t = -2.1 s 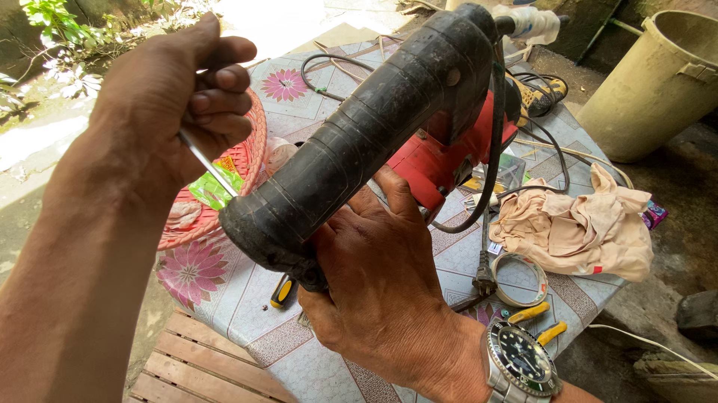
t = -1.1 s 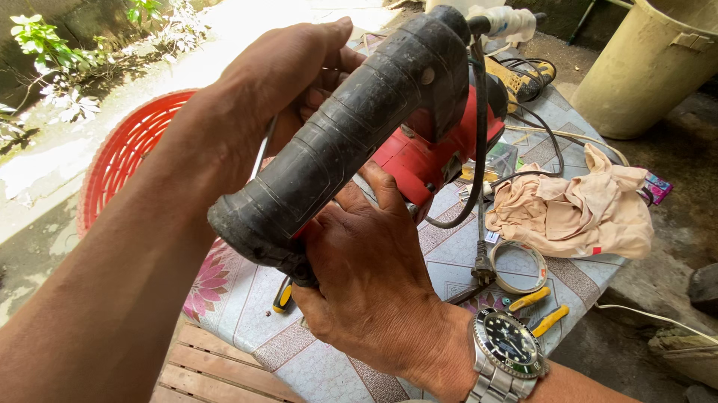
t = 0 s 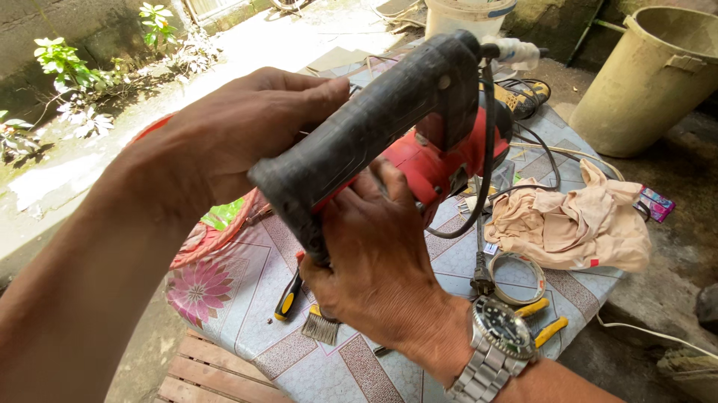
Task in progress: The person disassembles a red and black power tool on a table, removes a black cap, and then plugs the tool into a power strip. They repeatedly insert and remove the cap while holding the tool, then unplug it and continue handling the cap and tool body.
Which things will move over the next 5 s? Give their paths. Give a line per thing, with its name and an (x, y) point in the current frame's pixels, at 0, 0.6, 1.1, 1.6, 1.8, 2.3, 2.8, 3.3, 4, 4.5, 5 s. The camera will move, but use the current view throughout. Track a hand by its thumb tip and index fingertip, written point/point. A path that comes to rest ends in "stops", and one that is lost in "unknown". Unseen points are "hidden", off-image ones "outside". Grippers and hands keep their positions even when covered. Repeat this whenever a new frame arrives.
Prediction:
red and black rotary hammer: (398, 157) (393, 156) (371, 161) (364, 175) (378, 156) (430, 141) (500, 168) (493, 190) (472, 187) (461, 190) (467, 199)
silver hex key: hidden hidden hidden (90, 118) (149, 140) (318, 189) (374, 219) (415, 271) (380, 303) (377, 307) (369, 324)
black and yellow screwdriver: (293, 290) (293, 290) (293, 290) (293, 290) (293, 290) (293, 290) (293, 290) (293, 290) (293, 290) (293, 290) (286, 269)
left hand: (354, 79)/(372, 120) (326, 105)/(350, 120) (298, 116)/(321, 121) (179, 66)/(200, 81) (134, 75)/(148, 94) (322, 197)/(332, 215) (378, 230)/(386, 250) (415, 283)/(420, 307) (369, 316)/(370, 314) (367, 325)/(367, 318) (320, 301)/(302, 283)
right hand: (310, 258)/(296, 204) (300, 258)/(299, 201) (289, 252)/(280, 204) (282, 271)/(268, 218) (314, 257)/(294, 212) (360, 232)/(356, 188) (439, 208)/(446, 176) (459, 214)/(467, 197) (447, 211)/(468, 183) (437, 215)/(459, 172) (439, 190)/(446, 196)

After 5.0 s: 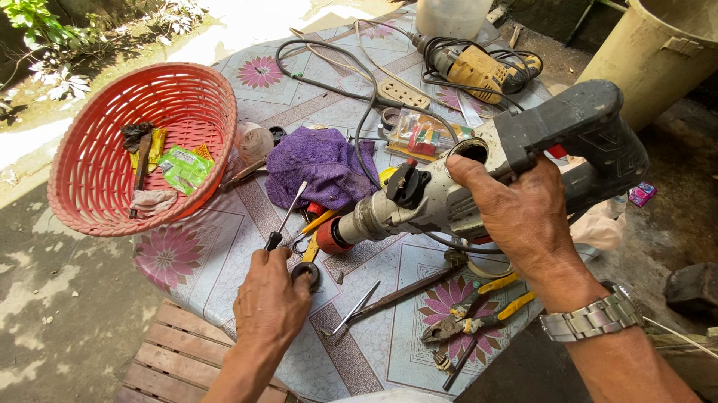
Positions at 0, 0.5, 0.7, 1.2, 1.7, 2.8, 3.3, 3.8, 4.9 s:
red and black rotary hammer: (482, 179) (479, 188) (479, 193) (487, 190) (484, 195) (478, 195) (473, 192) (474, 188) (464, 195)
black and yellow screwdriver: (274, 240) (284, 220) (300, 193) (292, 215) (285, 233) stops
purple cloth: (320, 168) (320, 168) (320, 168) (332, 140) (322, 154) (321, 137) (357, 143) (334, 112) (334, 112)
round black cap: (277, 134) (277, 134) (277, 134) (277, 134) (277, 134) (277, 134) (277, 134) hidden (266, 121)
left hand: (306, 273)/(287, 253) (299, 252)/(291, 241) (315, 206)/(298, 183) (312, 163)/(304, 162) (293, 152)/(290, 154) (302, 161)/(297, 143) (320, 151)/(337, 147) (298, 148)/(287, 137) (288, 153)/(278, 147)
right hand: (453, 166)/(458, 173) (459, 178)/(462, 172) (459, 188)/(466, 184) (463, 193)/(473, 187) (467, 191)/(474, 189) (459, 197)/(464, 184) (454, 190)/(458, 185) (469, 178)/(476, 168) (465, 188)/(474, 173)

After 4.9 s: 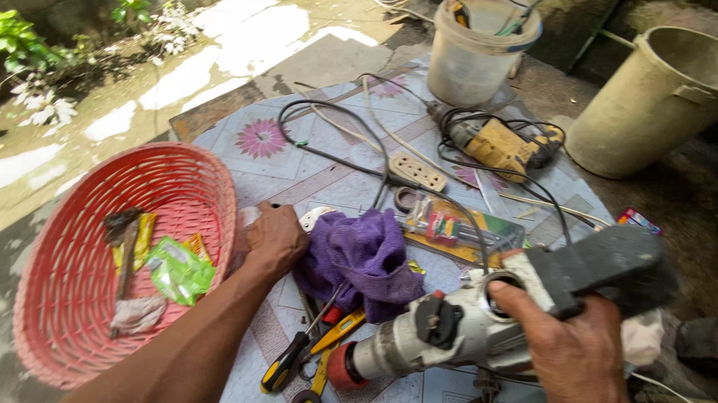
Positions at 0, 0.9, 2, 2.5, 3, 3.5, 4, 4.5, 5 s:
red and black rotary hammer: (499, 308) (483, 301) (509, 282) (515, 282) (513, 281) (515, 283) (514, 282) (508, 279) (508, 279)
round black cap: (275, 207) (361, 243) (469, 288) (528, 312) (530, 312) (539, 318) (525, 300) (512, 290) (512, 290)
left hand: (297, 231)/(286, 222) (337, 240)/(342, 234) (450, 286)/(449, 232) (518, 306)/(494, 253) (522, 300)/(488, 257) (520, 308)/(515, 251) (507, 299)/(468, 266) (496, 297)/(457, 266) (503, 298)/(456, 272)
right hand: (500, 302)/(508, 281) (481, 265)/(481, 259) (597, 235)/(555, 200) (586, 238)/(534, 213) (588, 234)/(522, 223) (596, 236)/(514, 228) (594, 234)/(507, 228) (578, 232)/(503, 237) (578, 231)/(498, 241)

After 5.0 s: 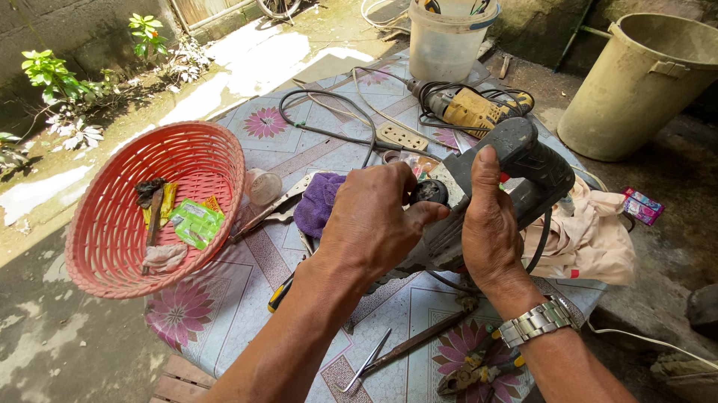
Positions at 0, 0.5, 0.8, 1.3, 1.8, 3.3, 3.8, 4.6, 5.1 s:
round black cap: (430, 194) (431, 195) (431, 194) (432, 196) (429, 192) (434, 194) (439, 198) stops
left hand: (441, 217)/(408, 206) (437, 219)/(435, 177) (444, 209)/(416, 186) (440, 215)/(427, 185) (455, 193)/(407, 197) (454, 194)/(415, 197) (448, 196)/(415, 176) (463, 208)/(429, 178) (454, 225)/(452, 169)
right hand: (492, 155)/(451, 187) (494, 156)/(452, 178) (492, 155)/(453, 184) (493, 156)/(455, 187) (491, 158)/(451, 191) (501, 158)/(457, 173) (500, 160)/(466, 181) (507, 161)/(466, 179) (506, 159)/(463, 186)

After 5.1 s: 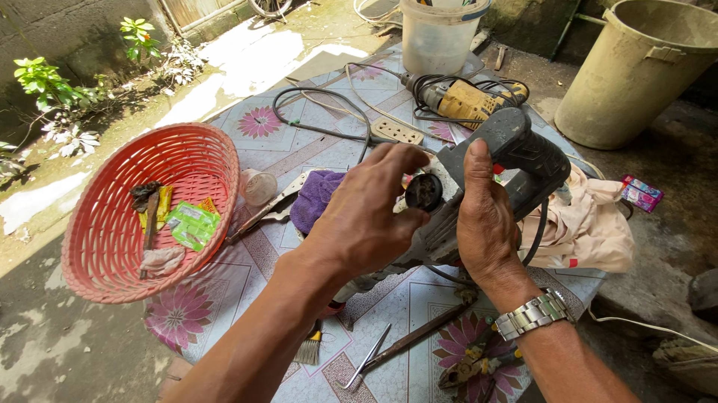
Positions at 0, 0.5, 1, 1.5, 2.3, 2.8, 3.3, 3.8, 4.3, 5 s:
left hand: (436, 217)/(431, 162) (432, 208)/(409, 182) (436, 211)/(403, 205) (442, 221)/(422, 156) (430, 216)/(391, 202) (431, 214)/(393, 197) (430, 215)/(405, 180) (422, 219)/(412, 176) (421, 217)/(414, 175) (436, 199)/(394, 191)
right hand: (485, 148)/(448, 177) (479, 148)/(445, 182) (478, 149)/(442, 180) (477, 148)/(446, 195) (479, 150)/(445, 183) (478, 152)/(460, 161) (477, 152)/(462, 162) (477, 150)/(453, 180) (478, 153)/(457, 170) (475, 148)/(453, 165)

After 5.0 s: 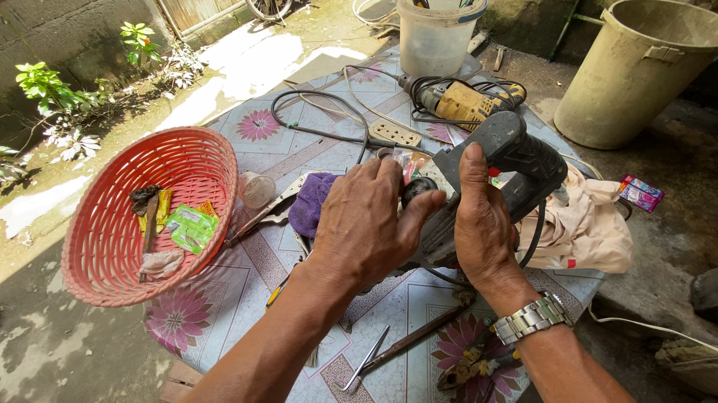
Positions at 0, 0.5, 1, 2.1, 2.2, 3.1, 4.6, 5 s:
red and black rotary hammer: (447, 210) (448, 210) (449, 209) (450, 211) (450, 213) (448, 216) (424, 221) (428, 218)
purple cloth: (311, 201) (311, 201) (311, 201) (311, 201) (311, 201) (311, 201) (311, 201) (353, 191)
round black cap: (420, 191) (422, 192) (423, 194) (433, 201) (433, 202) (427, 203) hidden hidden
left hand: (440, 201)/(397, 192) (440, 209)/(408, 182) (429, 218)/(426, 170) (433, 177)/(397, 221) (438, 171)/(393, 199) (429, 178)/(400, 188) (309, 255)/(298, 250) (367, 212)/(347, 157)
right hand: (478, 150)/(455, 166) (482, 149)/(449, 189) (486, 150)/(454, 187) (488, 153)/(454, 160) (487, 154)/(454, 160) (484, 157)/(459, 170) (454, 159)/(445, 176) (463, 160)/(439, 176)

